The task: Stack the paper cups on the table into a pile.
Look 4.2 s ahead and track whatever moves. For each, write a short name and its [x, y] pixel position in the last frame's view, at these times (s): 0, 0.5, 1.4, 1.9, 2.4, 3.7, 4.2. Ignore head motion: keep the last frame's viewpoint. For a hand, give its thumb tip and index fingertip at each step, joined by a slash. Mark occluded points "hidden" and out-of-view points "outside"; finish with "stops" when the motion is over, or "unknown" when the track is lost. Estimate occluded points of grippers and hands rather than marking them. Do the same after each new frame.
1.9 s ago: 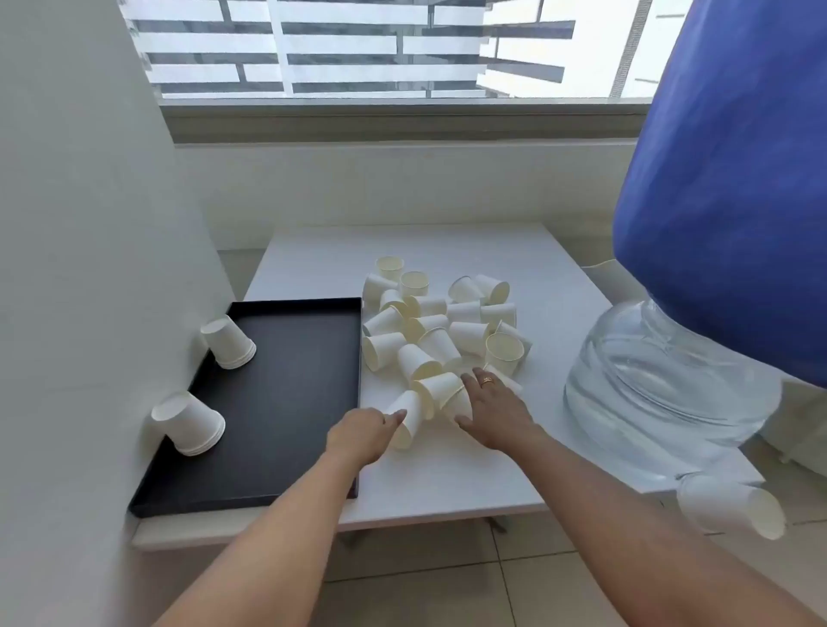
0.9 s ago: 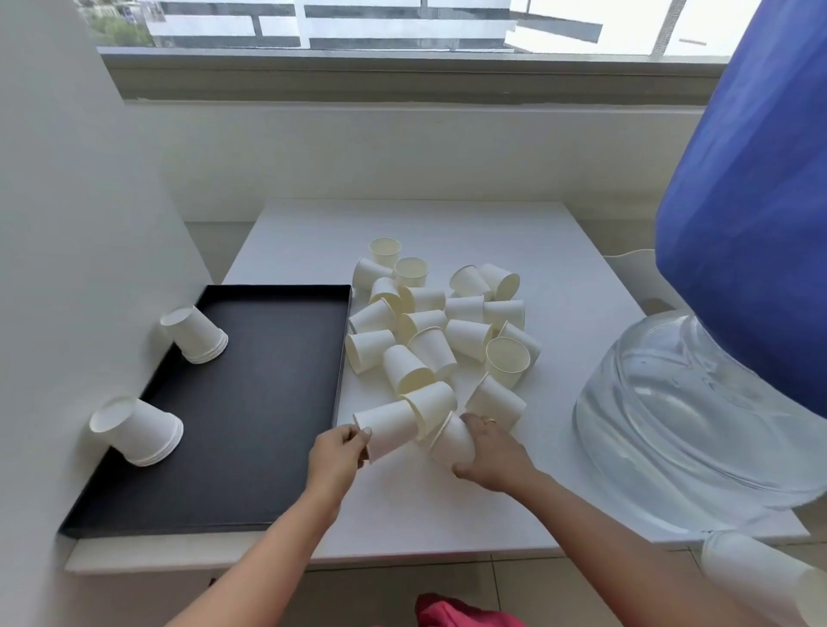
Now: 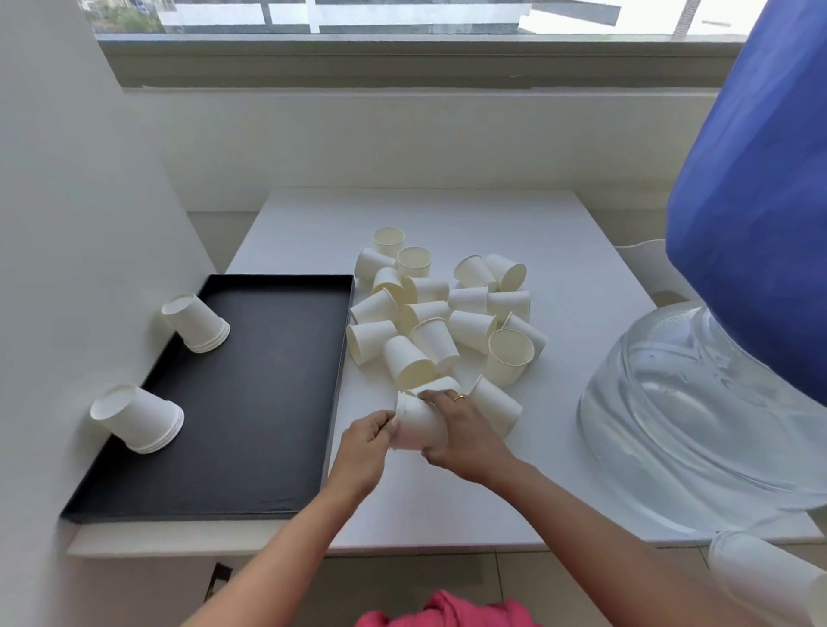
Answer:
white paper cup: [496, 405] [465, 420] [438, 431] [414, 430] hidden hidden hidden
white paper cup: [438, 387] [438, 387] [438, 387] [438, 387] [438, 387] [436, 431] [415, 431]
stack of white paper cups: hidden [399, 421] [396, 425] [402, 429] [399, 427] [385, 434] [388, 433]
left hand: [393, 416]/[408, 419] [379, 423]/[385, 418] [384, 421]/[396, 419] [392, 423]/[406, 420] [384, 424]/[386, 413] [368, 426]/[375, 425] [380, 425]/[392, 421]
right hand: [425, 443]/[420, 386] [454, 430]/[454, 373] [452, 452]/[443, 402] [432, 446]/[418, 397] [445, 431]/[427, 377] [443, 449]/[439, 401] [418, 448]/[416, 401]

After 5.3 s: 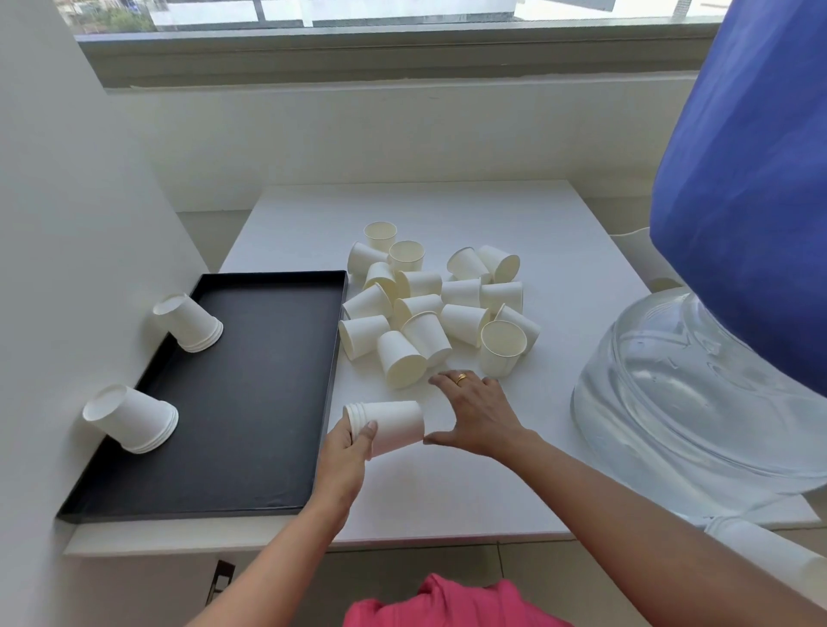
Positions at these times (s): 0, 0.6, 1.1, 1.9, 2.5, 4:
white paper cup: [501, 348] [510, 344] [448, 370] [450, 375] [417, 396] hidden
stack of white paper cups: [385, 427] [382, 423] [378, 412] [379, 403] [385, 398] [452, 393]
left hand: [368, 417]/[373, 409] [363, 413]/[368, 406] [361, 402]/[366, 396] [359, 393]/[366, 386] [373, 386]/[378, 375] [397, 359]/[394, 341]
right hand: [422, 433]/[429, 371] [482, 380]/[486, 356] [436, 418]/[430, 381] [437, 392]/[466, 357] [409, 431]/[410, 375] [454, 420]/[461, 375]

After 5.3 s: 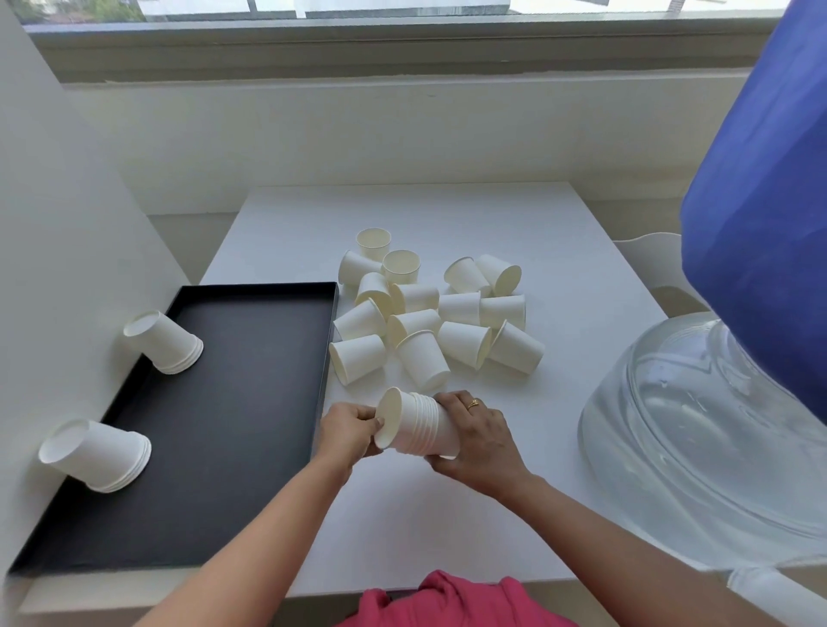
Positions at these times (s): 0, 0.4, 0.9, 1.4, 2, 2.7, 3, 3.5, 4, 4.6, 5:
white paper cup: [358, 358] [358, 358] [358, 358] [364, 358] [386, 366] [410, 382] hidden hidden hidden hidden hidden
white paper cup: [359, 321] [359, 321] [359, 321] [359, 321] [359, 321] [359, 321] [359, 321] [359, 321] [349, 347] [350, 350] [351, 304]
stack of white paper cups: [428, 425] [426, 425] [429, 423] [428, 415] [427, 407] [423, 411] [401, 402] [333, 417] [332, 417] [324, 420] [336, 417]
left hand: [377, 422]/[381, 414] [386, 424]/[397, 417] [348, 370]/[332, 371] [347, 361]/[349, 366] [354, 351]/[358, 348] [396, 388]/[400, 389] [417, 404]/[372, 370] [360, 414]/[307, 387] [362, 424]/[311, 387] [357, 430]/[304, 392] [368, 425]/[317, 386]
right hand: [427, 455]/[433, 400] [422, 454]/[431, 397] [431, 448]/[438, 396] [428, 442]/[437, 390] [418, 432]/[441, 388] [403, 432]/[426, 395] [384, 426]/[402, 395] [388, 394]/[392, 375] [385, 372]/[379, 370] [359, 369]/[366, 378] [377, 336]/[372, 347]

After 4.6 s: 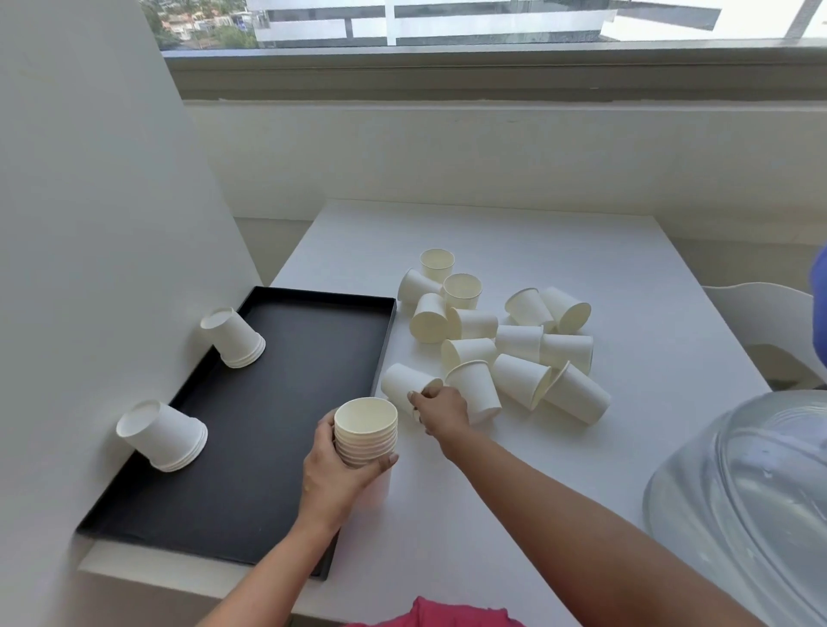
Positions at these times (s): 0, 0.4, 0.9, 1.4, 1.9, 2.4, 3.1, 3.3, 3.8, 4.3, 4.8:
white paper cup: [407, 387] [410, 351] [401, 389] [408, 402] hidden hidden hidden hidden hidden hidden hidden
white paper cup: [474, 389] [474, 389] [474, 389] [474, 389] [461, 385] [464, 405] [466, 376] [455, 360] [423, 395] hidden hidden
stack of white paper cups: [367, 441] [379, 439] [389, 434] [400, 428] [401, 428] [401, 430] [405, 433] [409, 433] [409, 436] [415, 431] [419, 433]
left hand: [398, 457]/[352, 408] [410, 453]/[364, 404] [417, 450]/[375, 399] [432, 451]/[392, 393] [428, 455]/[386, 395] [426, 458]/[388, 398] [429, 462]/[393, 398] [432, 461]/[397, 399] [439, 457]/[404, 398] [440, 461]/[403, 401] [443, 464]/[406, 401]
right hand: [408, 392]/[413, 401] [431, 363]/[424, 373] [421, 394]/[414, 389] [421, 408]/[413, 411] [449, 393]/[456, 355] [452, 410]/[460, 374] [445, 378]/[487, 341] [432, 358]/[478, 330] [407, 398]/[434, 362] [469, 378]/[467, 369] [562, 388]/[576, 365]

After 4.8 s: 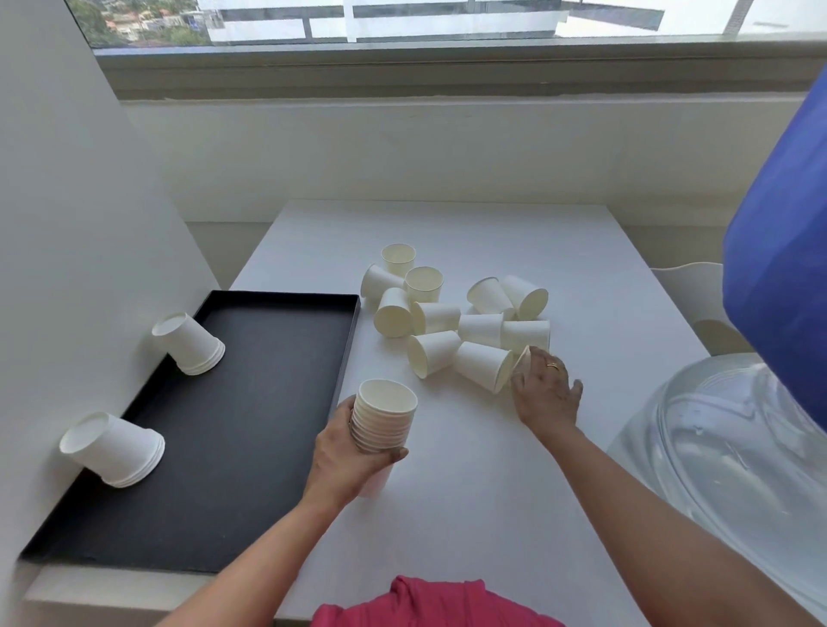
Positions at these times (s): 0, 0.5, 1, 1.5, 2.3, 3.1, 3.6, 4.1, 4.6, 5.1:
white paper cup: [527, 366] [516, 395] [458, 408] [409, 369] hidden hidden hidden hidden hidden hidden
white paper cup: [483, 366] [483, 366] [483, 366] [483, 366] [483, 366] [485, 362] [452, 353] [399, 376] [385, 398] hidden
right hand: [522, 372]/[536, 349] [520, 418]/[539, 379] [449, 431]/[470, 403] [384, 385]/[431, 329] [411, 378]/[417, 377] [475, 376]/[483, 365] [477, 339]/[471, 327] [414, 362]/[401, 347] [382, 403]/[374, 374] [475, 394]/[491, 366]

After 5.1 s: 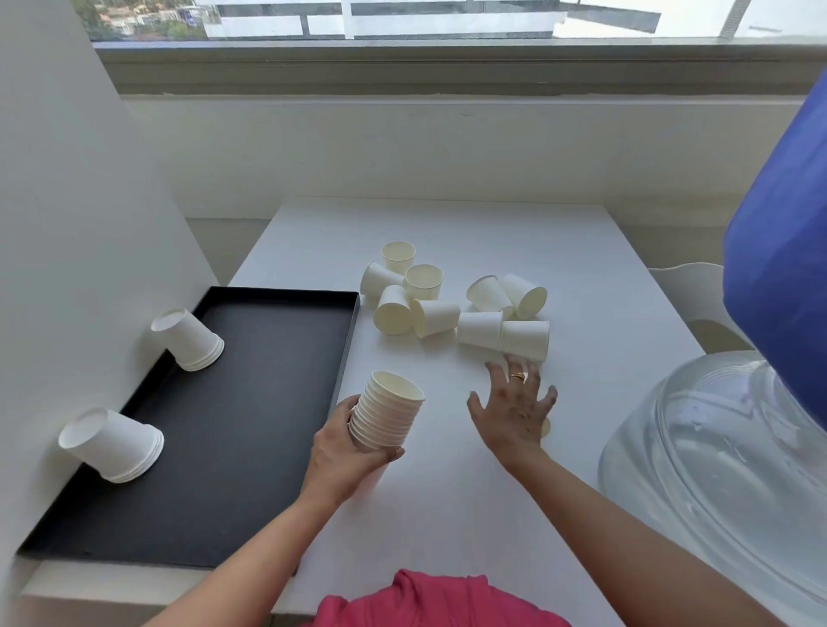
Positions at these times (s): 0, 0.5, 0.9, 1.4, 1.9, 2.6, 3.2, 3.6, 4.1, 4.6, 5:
white paper cup: [530, 411] [510, 402] [487, 395] [452, 364] [423, 378] [409, 389] hidden hidden hidden hidden hidden
stack of white paper cups: [385, 418] [388, 418] [389, 418] [392, 419] [390, 422] [392, 419] [394, 407] [409, 403] [476, 375] [561, 364] [574, 369]
left hand: [402, 453]/[371, 399] [405, 452]/[372, 398] [407, 451]/[374, 398] [408, 455]/[376, 395] [407, 457]/[376, 395] [415, 454]/[382, 396] [421, 436]/[382, 382] [432, 438]/[398, 384] [416, 432]/[388, 388] [409, 442]/[388, 405] [407, 442]/[386, 408]
right hand: [475, 391]/[491, 363] [496, 406]/[511, 375] [483, 398]/[478, 382] [477, 355]/[465, 345] [438, 357]/[423, 365] [395, 384]/[395, 362] [396, 441]/[398, 379] [403, 446]/[410, 375] [454, 410]/[494, 359] [529, 387]/[586, 364] [545, 402]/[591, 391]

